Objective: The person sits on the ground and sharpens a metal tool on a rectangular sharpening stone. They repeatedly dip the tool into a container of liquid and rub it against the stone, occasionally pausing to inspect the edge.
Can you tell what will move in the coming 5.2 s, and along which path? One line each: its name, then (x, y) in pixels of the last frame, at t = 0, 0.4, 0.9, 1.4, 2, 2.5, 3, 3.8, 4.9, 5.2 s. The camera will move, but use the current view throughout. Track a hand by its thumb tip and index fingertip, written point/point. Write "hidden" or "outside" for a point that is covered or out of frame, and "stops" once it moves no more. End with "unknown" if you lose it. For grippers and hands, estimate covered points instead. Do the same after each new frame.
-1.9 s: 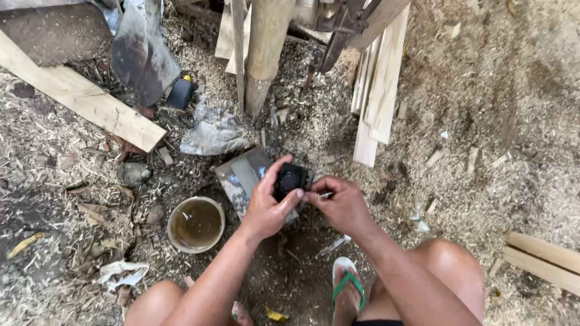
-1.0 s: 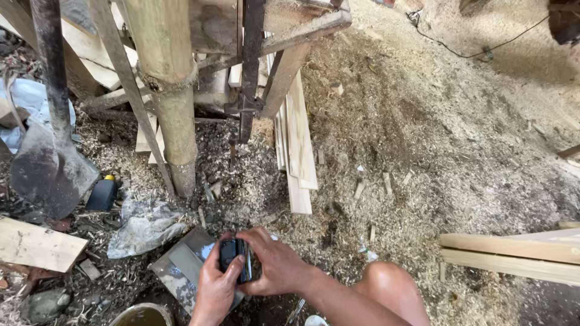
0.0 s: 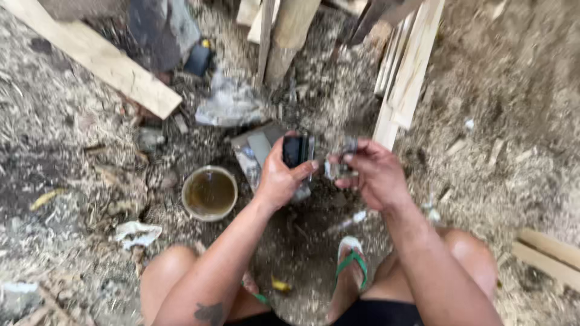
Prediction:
black blade-sharpening holder: (295, 150) (294, 131) (307, 127) (309, 127) (321, 127) (330, 128) (334, 129) (337, 135) (324, 145) (325, 146)
slotted metal planer blade: (341, 158) (331, 137) (322, 130) (324, 131) (335, 133) (342, 128) (345, 131) (349, 137) (337, 151) (336, 154)
left hand: (316, 163)/(298, 137) (317, 141)/(294, 111) (298, 123)/(307, 106) (310, 143)/(313, 109) (325, 145)/(322, 108) (327, 128)/(333, 115) (333, 127)/(340, 119) (351, 156)/(340, 120) (347, 164)/(331, 119) (347, 167)/(331, 122)
right hand: (352, 155)/(349, 147) (338, 137)/(336, 129) (324, 150)/(315, 140) (330, 150)/(323, 139) (331, 167)/(343, 102) (339, 157)/(349, 101) (338, 156)/(344, 109) (339, 170)/(347, 119) (331, 176)/(342, 136) (332, 181)/(340, 138)

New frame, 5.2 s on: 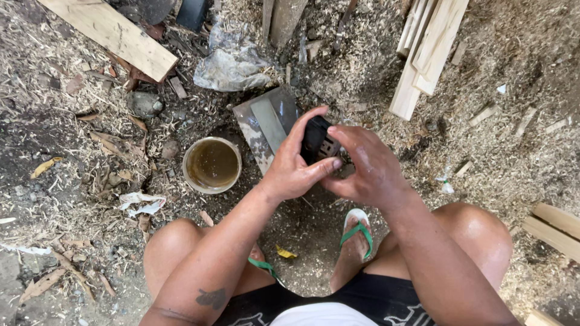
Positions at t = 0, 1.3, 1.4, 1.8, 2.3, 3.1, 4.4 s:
black blade-sharpening holder: (316, 139) (311, 155) (311, 155) (318, 159) (319, 155) (319, 150) (304, 145)
slotted metal planer blade: (329, 148) (323, 161) (322, 161) (329, 163) (331, 161) (336, 155) (317, 153)
left hand: (339, 165)/(324, 109) (317, 163)/(309, 133) (318, 161)/(307, 132) (322, 155)/(307, 134) (326, 153)/(315, 130) (336, 165)/(322, 119) (309, 147)/(305, 111)
right hand: (325, 177)/(332, 131) (318, 191)/(318, 138) (316, 192)/(317, 137) (318, 195)/(322, 139) (316, 192)/(327, 136) (319, 185)/(336, 132) (331, 162)/(333, 142)

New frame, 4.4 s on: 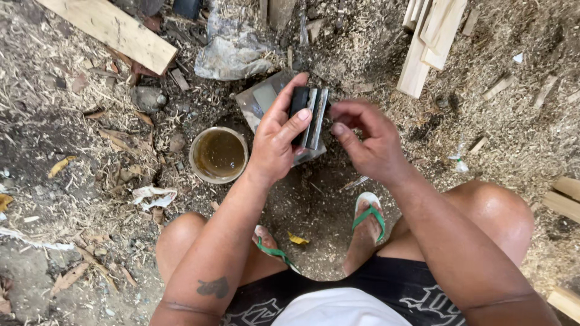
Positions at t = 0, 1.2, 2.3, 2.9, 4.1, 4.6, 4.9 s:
black blade-sharpening holder: (304, 110) (320, 124) (313, 122) (312, 128) (324, 141) (313, 144) (319, 149)
slotted metal planer blade: (317, 119) (334, 137) (330, 128) (328, 133) (335, 145) (324, 146) (331, 152)
left hand: (308, 111)/(303, 76) (326, 128)/(325, 84) (337, 143)/(320, 92) (334, 150)/(316, 97) (300, 129)/(315, 113) (289, 127)/(316, 120) (298, 133)/(320, 120)
right hand: (333, 127)/(333, 106) (326, 122)/(317, 124) (327, 137)/(319, 126) (326, 140)/(318, 131) (335, 140)/(326, 144) (329, 147)/(320, 148) (340, 149)/(331, 135)

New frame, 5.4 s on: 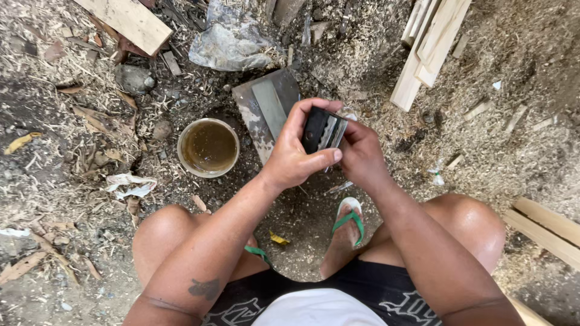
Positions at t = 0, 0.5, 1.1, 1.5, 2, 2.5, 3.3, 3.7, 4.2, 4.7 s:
black blade-sharpening holder: (319, 130) (327, 149) (336, 160) (332, 156) (325, 151) (312, 148) (313, 141) (316, 143) (321, 151) (325, 160)
slotted metal planer blade: (333, 135) (339, 158) (345, 170) (345, 165) (339, 161) (325, 154) (320, 142) (323, 143) (331, 157) (335, 169)
left hand: (339, 154)/(328, 104) (338, 176)/(344, 126) (341, 189)/(353, 141) (351, 178)/(347, 124) (336, 158)/(331, 128) (338, 163)/(323, 124) (325, 159)/(330, 120) (328, 160)/(329, 120) (340, 178)/(332, 132) (340, 192)/(336, 144)
right hand: (330, 137)/(324, 133) (331, 171)/(340, 156) (333, 206)/(369, 168) (313, 194)/(352, 140) (318, 198)/(344, 127) (313, 205)/(347, 136) (326, 170)/(330, 160) (335, 160)/(346, 144) (338, 161)/(337, 153) (335, 173)/(322, 167)

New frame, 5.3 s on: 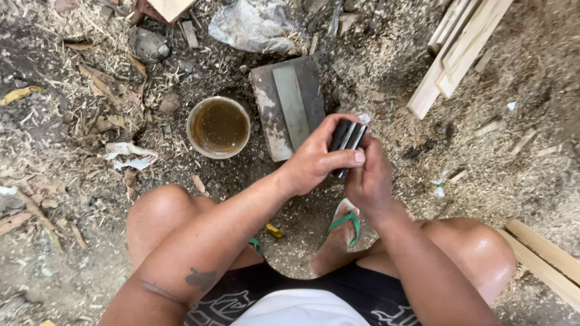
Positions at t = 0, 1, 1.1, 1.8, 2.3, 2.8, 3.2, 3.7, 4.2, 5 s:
black blade-sharpening holder: (345, 141) (352, 177) (353, 167) (357, 142) (363, 150) (347, 148) (356, 157) (358, 169) (351, 172) (358, 72)
slotted metal planer blade: (354, 142) (357, 190) (357, 179) hidden hidden (355, 147) (362, 162) (363, 174) (357, 178) hidden
gray rectangular sharpening stone: (291, 104) (291, 104) (291, 104) (291, 104) (291, 104) (291, 104) (291, 104) (291, 104) (291, 104) (295, 119)
left hand: (360, 156)/(359, 121) (348, 215)/(375, 157) (343, 204)/(370, 134) (361, 159)/(353, 122) (362, 183)/(373, 126) (365, 161)/(363, 135) (373, 181)/(369, 134) (369, 195)/(379, 148) (379, 202)/(380, 143) (318, 147)/(289, 132)
right hand: (352, 151)/(353, 142) (349, 168)/(339, 165) (346, 174)/(339, 166) (365, 155)/(361, 167) (375, 159)/(365, 164) (351, 169)/(352, 172) (357, 168)/(346, 172) (362, 171)/(349, 168) (338, 180)/(333, 177) (368, 74)/(362, 62)

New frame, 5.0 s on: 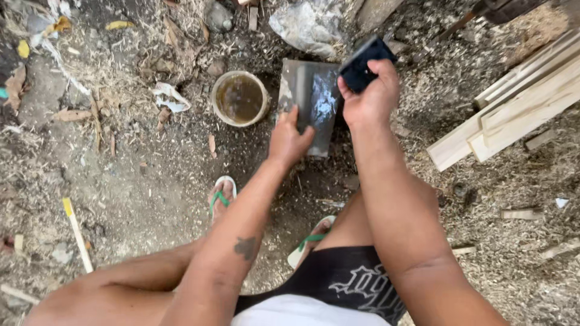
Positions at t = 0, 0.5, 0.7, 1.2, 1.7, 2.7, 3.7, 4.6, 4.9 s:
black blade-sharpening holder: (366, 65) (351, 63) (355, 59) (354, 67) (340, 56) (304, 75) (303, 87) (307, 92) (310, 88)
gray rectangular sharpening stone: (304, 97) (310, 112) (308, 110) (302, 120) stops
left hand: (312, 127)/(293, 104) (300, 131)/(292, 115) (302, 131)/(290, 121) (246, 79)/(247, 90) (304, 104)/(312, 90) (237, 122)/(240, 108) (245, 134)/(248, 125) (257, 143)/(256, 138) (257, 146)/(255, 142)
right hand: (372, 68)/(375, 59) (360, 57)/(358, 52) (363, 56)/(361, 49) (370, 60)/(355, 59) (351, 48)/(349, 46) (293, 72)/(327, 52) (296, 94)/(320, 69) (298, 105)/(321, 83) (299, 99)/(321, 77)

